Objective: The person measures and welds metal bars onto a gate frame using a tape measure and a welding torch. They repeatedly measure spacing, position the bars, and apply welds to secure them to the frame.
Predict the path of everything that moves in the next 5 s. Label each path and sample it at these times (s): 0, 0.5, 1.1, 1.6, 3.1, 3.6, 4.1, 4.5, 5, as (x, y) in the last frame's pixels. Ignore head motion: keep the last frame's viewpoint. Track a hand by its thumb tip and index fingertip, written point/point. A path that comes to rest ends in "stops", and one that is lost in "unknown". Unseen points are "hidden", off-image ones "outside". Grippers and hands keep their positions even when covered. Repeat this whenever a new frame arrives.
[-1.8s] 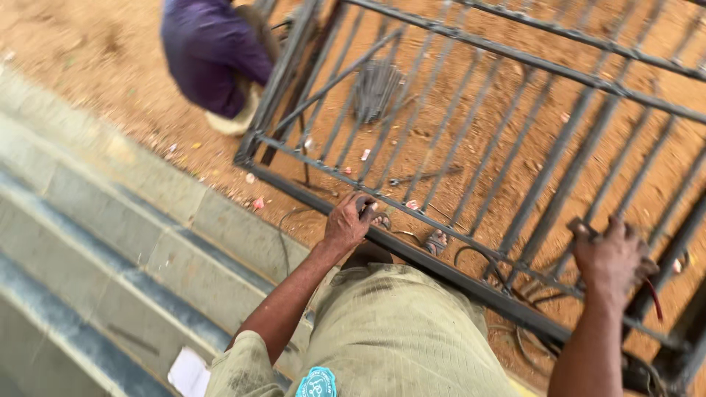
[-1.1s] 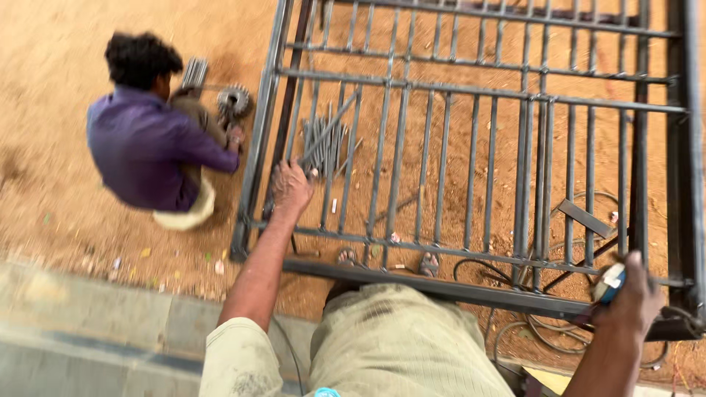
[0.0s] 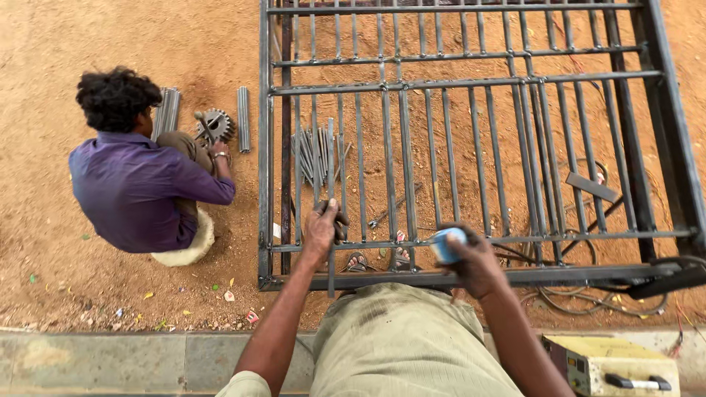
blue tape measure: (448, 245) (416, 250) (475, 291) (467, 324) (469, 328) stops
short square steel bar: (331, 207) (373, 233) (353, 216) (351, 206) (357, 200) (359, 196) stops
left hand: (333, 203)/(342, 212) (371, 225)/(377, 241) (353, 207)/(359, 219) (352, 203)/(360, 211) (366, 207)/(363, 209) (368, 207)/(363, 208) (370, 203)/(365, 202) (370, 203)/(367, 203) (368, 203)/(366, 196)
right hand: (448, 238)/(443, 228) (392, 259)/(400, 235) (457, 287)/(454, 277) (456, 316)/(463, 304) (467, 326)/(479, 318) (467, 323)/(478, 313) stops

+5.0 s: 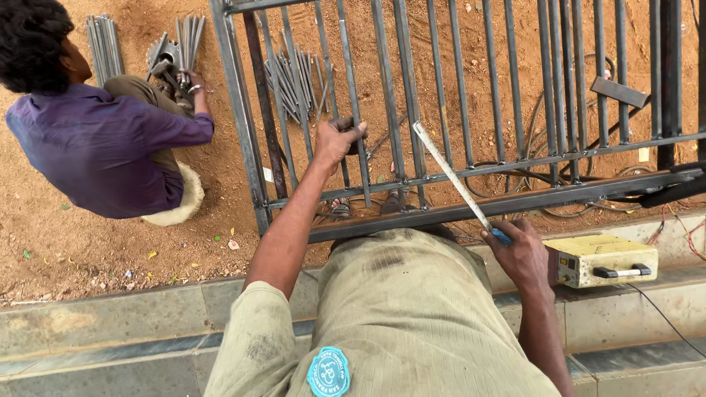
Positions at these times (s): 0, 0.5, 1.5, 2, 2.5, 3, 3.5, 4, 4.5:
blue tape measure: (500, 235) (520, 228) (542, 74) (506, 89) (516, 109) stops
short square steel bar: (355, 116) (343, 126) (355, 95) (338, 89) (338, 89) (338, 89) hidden hidden hidden
bundle of steel bars: (191, 46) (191, 46) (191, 46) (191, 46) (146, 108) (184, 169) (274, 123) (410, 119) outside
left hand: (364, 129)/(360, 123) (351, 142)/(345, 138) (356, 113)/(352, 112) (308, 106)/(299, 113) (139, 131)/(161, 118) (198, 160)/(199, 161) (259, 195)/(246, 167) (357, 146)/(368, 115) (391, 31)/(398, 5)
right hand: (483, 235)/(494, 225) (479, 229)/(492, 206) (516, 96)/(520, 81) (513, 92)/(527, 83) (466, 122)/(479, 102) (427, 143)/(432, 127) (305, 141)/(303, 120) (418, 115)/(415, 112) (470, 1)/outside

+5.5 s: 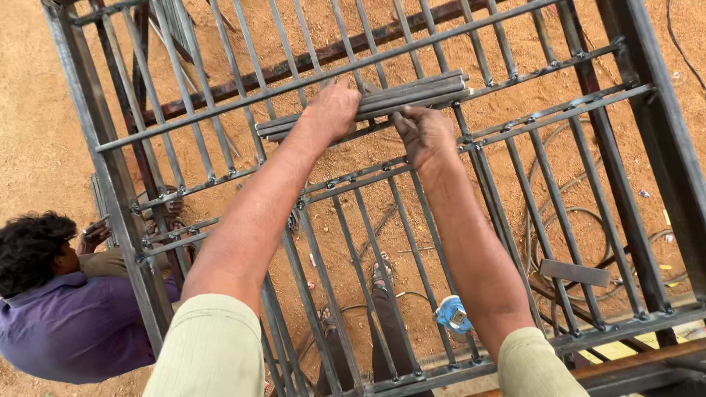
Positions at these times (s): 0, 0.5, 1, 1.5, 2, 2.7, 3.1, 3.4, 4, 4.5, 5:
short square steel bar: hidden hidden hidden hidden (319, 253) (292, 302) (295, 313) (298, 314) (298, 305) (280, 373) (278, 365)
bundle of steel bars: (362, 106) (363, 82) (372, 63) (370, 64) (327, 64) stops
short square steel bar: hidden hidden hidden hidden (320, 145) (292, 156) (290, 166) (342, 155) (393, 196) (277, 246) (258, 205)
left hand: (345, 121)/(347, 107) (329, 94)/(343, 66) (333, 77)/(328, 64) (328, 70)/(333, 60) (322, 255)/(306, 245) (294, 282)/(295, 294) (298, 292)/(297, 299) (302, 295)/(303, 297) (304, 294)/(308, 303) (284, 369)/(288, 389) (281, 359)/(284, 376)
right hand: (406, 106)/(407, 104) (414, 96)/(415, 84) (411, 46)/(412, 46) (425, 42)/(422, 45) (357, 135)/(362, 135) (316, 149)/(321, 146) (316, 153)/(319, 153) (379, 155)/(379, 149) (420, 185)/(422, 184) (292, 213)/(294, 213) (280, 183)/(284, 183)

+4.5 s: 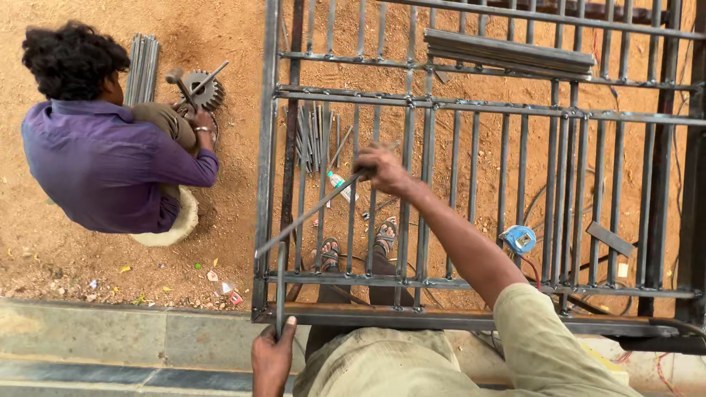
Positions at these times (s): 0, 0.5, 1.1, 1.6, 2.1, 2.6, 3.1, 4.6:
short square steel bar: (280, 322) (287, 314) (305, 307) (311, 303) (318, 300) stops
short square steel bar: (327, 200) (319, 152) (387, 125) (380, 144) (379, 161) (385, 169) (349, 181) (387, 127)
left hand: (292, 319)/(288, 339) (299, 309)/(293, 326) (318, 302)/(311, 316) (324, 298)/(316, 300) (330, 299)/(323, 306) (333, 300)/(323, 312) (329, 310)/(318, 326) (335, 301)/(326, 309)
right hand: (355, 173)/(356, 174) (354, 140)/(357, 141) (419, 131)/(422, 127) (409, 135)/(411, 134) (406, 149)/(408, 148) (417, 147)/(417, 146) (380, 161)/(380, 162) (389, 121)/(388, 125)

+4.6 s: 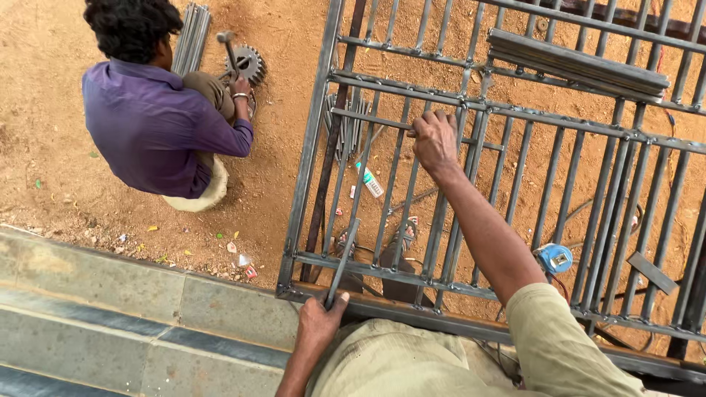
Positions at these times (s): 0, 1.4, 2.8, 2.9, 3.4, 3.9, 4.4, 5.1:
short square steel bar: (330, 300) (401, 223) (423, 191) (426, 185) (428, 182) (428, 197) stops
short square steel bar: (417, 129) (412, 144) (422, 119) (423, 117) (423, 117) (420, 133) (419, 138) (424, 137)
left hand: (346, 298)/(335, 304) (403, 214)/(403, 221) (414, 211)/(410, 216) (415, 210)/(412, 212) (415, 210)/(411, 214) (373, 130)/(360, 107) (363, 131)/(345, 118) (347, 184)/(338, 170)
right hand: (420, 124)/(418, 127) (431, 149)/(426, 147) (507, 229)/(507, 221) (505, 230)/(506, 223) (501, 176)/(510, 162) (490, 157)/(494, 149) (493, 155)/(494, 150) (588, 104)/(590, 92)

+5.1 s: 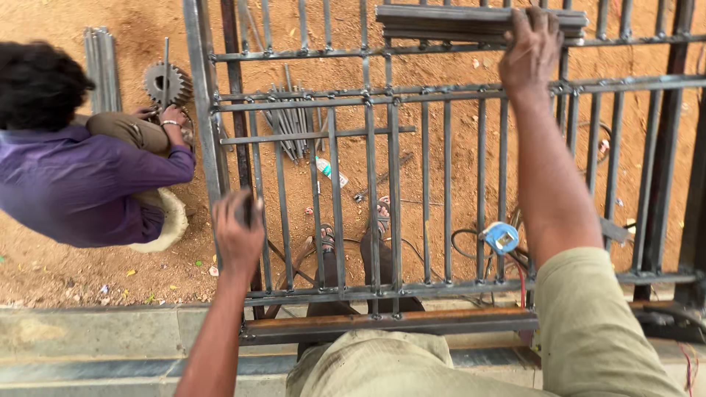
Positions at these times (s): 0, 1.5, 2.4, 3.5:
small bunch of steel bars: hidden (407, 110) (324, 207) (324, 204)
left hand: (262, 205)/(250, 193) (329, 222)/(330, 211) (323, 213)/(336, 218) (327, 227)/(332, 224)
right hand: (514, 30)/(513, 16) (415, 145)/(421, 132) (334, 226)/(337, 226) (341, 230)/(349, 224)

